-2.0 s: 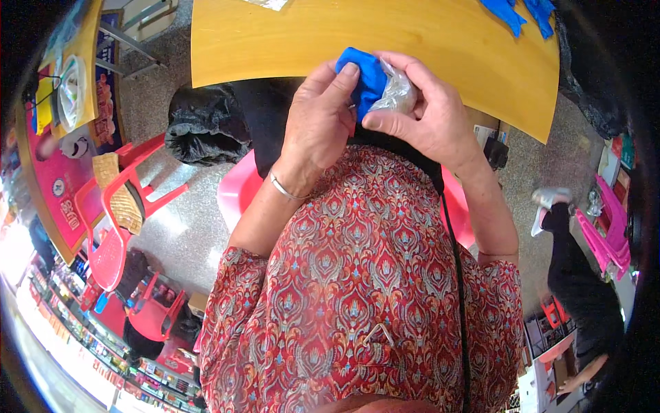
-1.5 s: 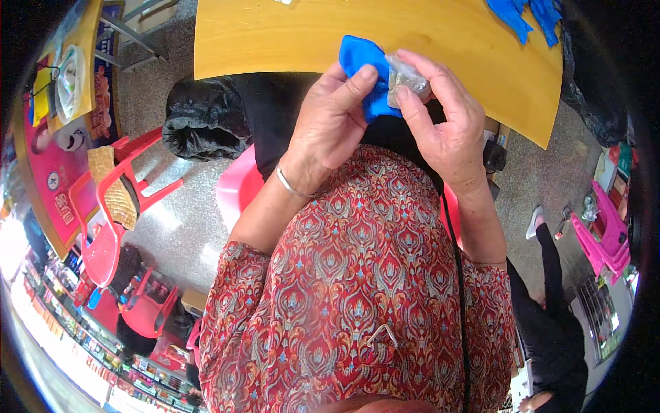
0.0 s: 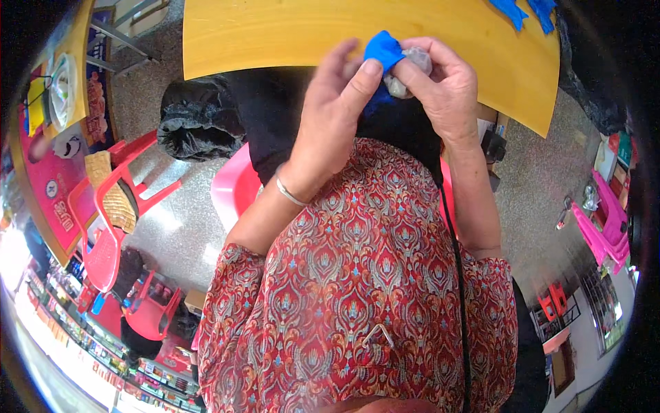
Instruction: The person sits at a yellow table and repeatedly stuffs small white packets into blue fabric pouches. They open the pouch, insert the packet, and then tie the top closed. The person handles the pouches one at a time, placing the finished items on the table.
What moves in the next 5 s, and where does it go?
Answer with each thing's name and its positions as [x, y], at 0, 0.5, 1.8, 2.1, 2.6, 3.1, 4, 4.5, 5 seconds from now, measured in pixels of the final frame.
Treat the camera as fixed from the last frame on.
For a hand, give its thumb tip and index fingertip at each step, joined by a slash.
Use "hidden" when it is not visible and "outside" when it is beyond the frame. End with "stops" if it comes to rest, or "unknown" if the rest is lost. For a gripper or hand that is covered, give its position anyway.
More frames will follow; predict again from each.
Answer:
blue fish-shaped fabric pouch: [383, 58] [379, 47] [354, 24] [346, 24] [344, 30] [331, 42] [313, 41] [330, 28] [352, 48]
small whitish plastic packet: [410, 70] [405, 60] [367, 37] [358, 36] [364, 38] [367, 48] [362, 55] [389, 32] [376, 45]
left hand: [375, 70]/[365, 49] [371, 71]/[367, 59] [351, 57]/[350, 47] [341, 54]/[338, 46] [349, 58]/[342, 47] [311, 38]/[329, 17] [267, 33]/[307, 6] [313, 31]/[333, 0] [365, 60]/[362, 29]
right hand: [392, 63]/[394, 48] [398, 44]/[402, 27] [377, 47]/[369, 32] [372, 42]/[355, 28] [364, 44]/[345, 35] [366, 40]/[352, 27] [353, 75]/[346, 49] [353, 69]/[346, 29] [375, 58]/[363, 34]

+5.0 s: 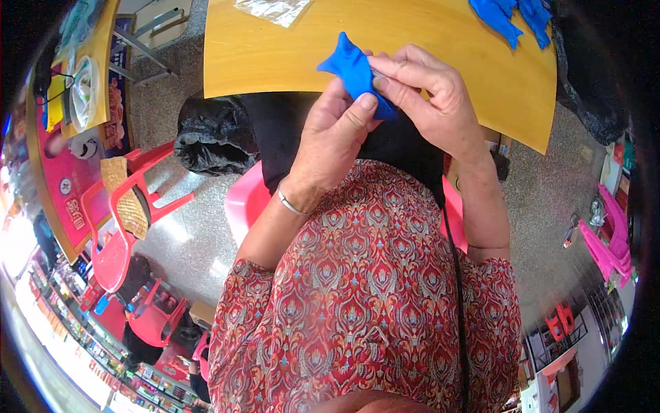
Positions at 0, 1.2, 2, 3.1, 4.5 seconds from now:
blue fish-shaped fabric pouch: [358, 80] [359, 94] [377, 107] [368, 100] [389, 66]
small whitish plastic packet: [379, 76] [384, 109] [395, 112] [384, 107] [401, 87]
left hand: [369, 93]/[368, 60] [346, 96]/[370, 81] [383, 125]/[392, 100] [380, 120]/[382, 88] [390, 94]/[385, 91]
right hand: [379, 90]/[368, 66] [380, 121]/[374, 84] [396, 117]/[393, 96] [390, 124]/[386, 102] [389, 84]/[400, 62]

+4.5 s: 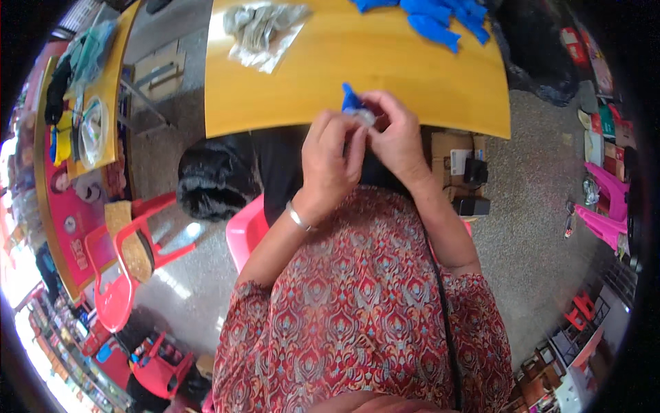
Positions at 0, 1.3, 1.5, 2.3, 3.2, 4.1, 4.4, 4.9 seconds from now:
blue fish-shaped fabric pouch: [352, 102] [350, 114] [351, 111] [318, 112] [312, 101] [335, 111] [331, 107] [340, 122]
small whitish plastic packet: [364, 118] [372, 123] [375, 117] hidden hidden hidden [349, 122] [360, 126]
left hand: [354, 125]/[350, 123] [349, 139]/[343, 136] [354, 138]/[346, 132] [316, 118]/[329, 112] [314, 110]/[326, 95] [332, 111]/[351, 112] [330, 113]/[342, 101] [344, 128]/[352, 113]
right hand: [355, 118]/[361, 98] [357, 125]/[359, 96] [357, 120]/[363, 98] [338, 138]/[336, 117] [329, 140]/[324, 114] [347, 117]/[344, 107] [350, 124]/[342, 105] [357, 129]/[352, 88]

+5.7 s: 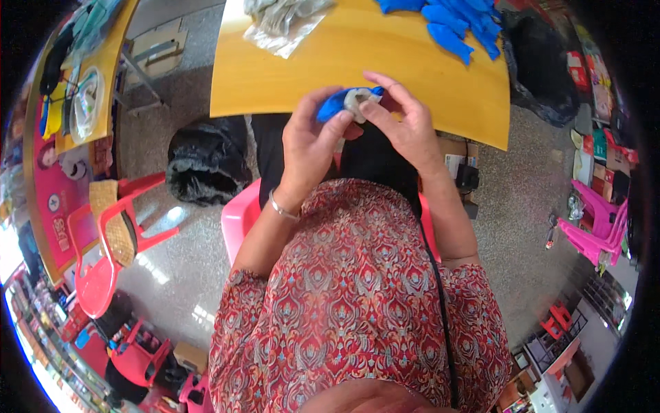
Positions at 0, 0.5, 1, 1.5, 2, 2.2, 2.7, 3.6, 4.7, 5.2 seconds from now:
blue fish-shaped fabric pouch: [337, 103] [331, 112] [335, 118] [336, 120] [335, 113] [338, 116] [325, 114] [341, 113] [342, 116] [356, 126]
small whitish plastic packet: [360, 103] [356, 112] [352, 118] [348, 123] [362, 115] [362, 113] [338, 126] [354, 112] [355, 109] hidden
left hand: [349, 116]/[340, 91] [339, 122]/[332, 96] [327, 120]/[324, 110] [327, 119]/[326, 114] [332, 117]/[319, 83] [327, 118]/[336, 90] [305, 103]/[327, 85] [329, 108]/[342, 86] [324, 103]/[349, 89] [339, 110]/[367, 102]
right hand: [362, 108]/[367, 75] [353, 127]/[351, 103] [350, 133]/[350, 112] [352, 135]/[349, 117] [350, 118]/[353, 103] [348, 115]/[354, 100] [339, 147]/[343, 124] [356, 124]/[350, 104] [370, 120]/[370, 100] [363, 122]/[360, 108]

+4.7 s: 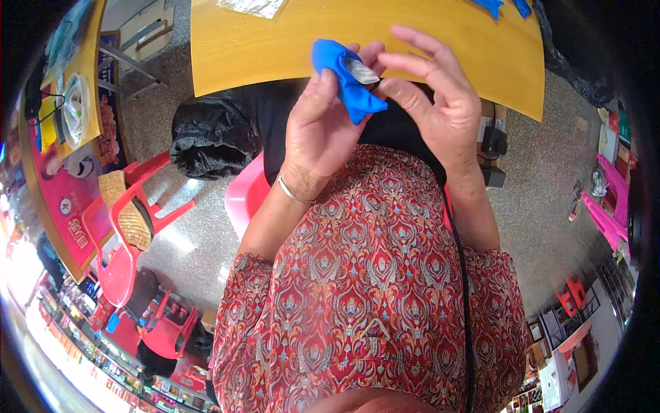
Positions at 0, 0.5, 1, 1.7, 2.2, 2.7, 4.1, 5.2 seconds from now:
blue fish-shaped fabric pouch: [346, 81] [364, 92] [368, 97] [343, 76] [341, 81] [332, 83] [338, 77] [344, 74]
small whitish plastic packet: [362, 71] hidden hidden [355, 67] [351, 71] [344, 80] [352, 71] [356, 59]
left hand: [320, 67]/[353, 46] [340, 75]/[377, 61] [343, 71]/[392, 78] [334, 82]/[326, 54] [319, 84]/[316, 59] [310, 76]/[318, 53] [326, 84]/[318, 54] [311, 68]/[310, 48]
right hand: [382, 85]/[381, 60] [373, 87]/[369, 70] [380, 87]/[377, 54] [372, 84]/[376, 57] [370, 94]/[371, 63] [351, 119]/[347, 83] [357, 103]/[356, 68] [375, 86]/[372, 51]

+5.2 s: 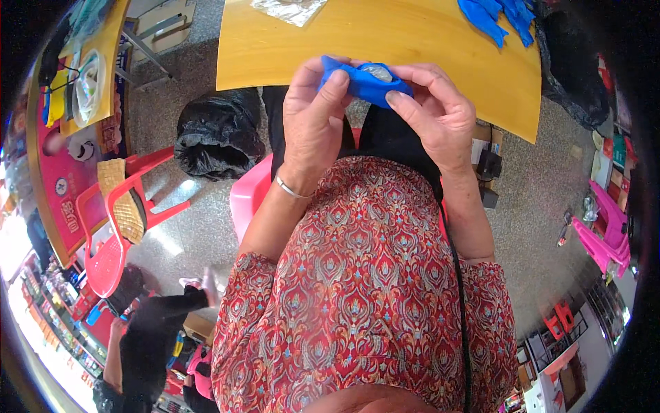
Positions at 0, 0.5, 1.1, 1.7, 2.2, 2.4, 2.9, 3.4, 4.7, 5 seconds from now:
blue fish-shaped fabric pouch: [366, 86] [366, 80] [373, 90] [340, 71] [347, 77] [343, 69] [354, 84] [357, 77] [381, 88] [379, 82]
left hand: [339, 76]/[338, 59] [344, 78]/[343, 64] [369, 94]/[350, 45] [325, 69]/[336, 38] [357, 81]/[356, 44] [351, 75]/[364, 56] [348, 81]/[367, 65] [325, 74]/[345, 53] [370, 95]/[368, 78] [378, 98]/[375, 84]
right hand: [391, 99]/[392, 68] [397, 88]/[394, 58] [401, 84]/[394, 62] [359, 110]/[364, 73] [360, 120]/[353, 72] [359, 103]/[359, 64] [382, 91]/[382, 60] [379, 88]/[382, 57] [404, 69]/[399, 54] [401, 73]/[396, 52]

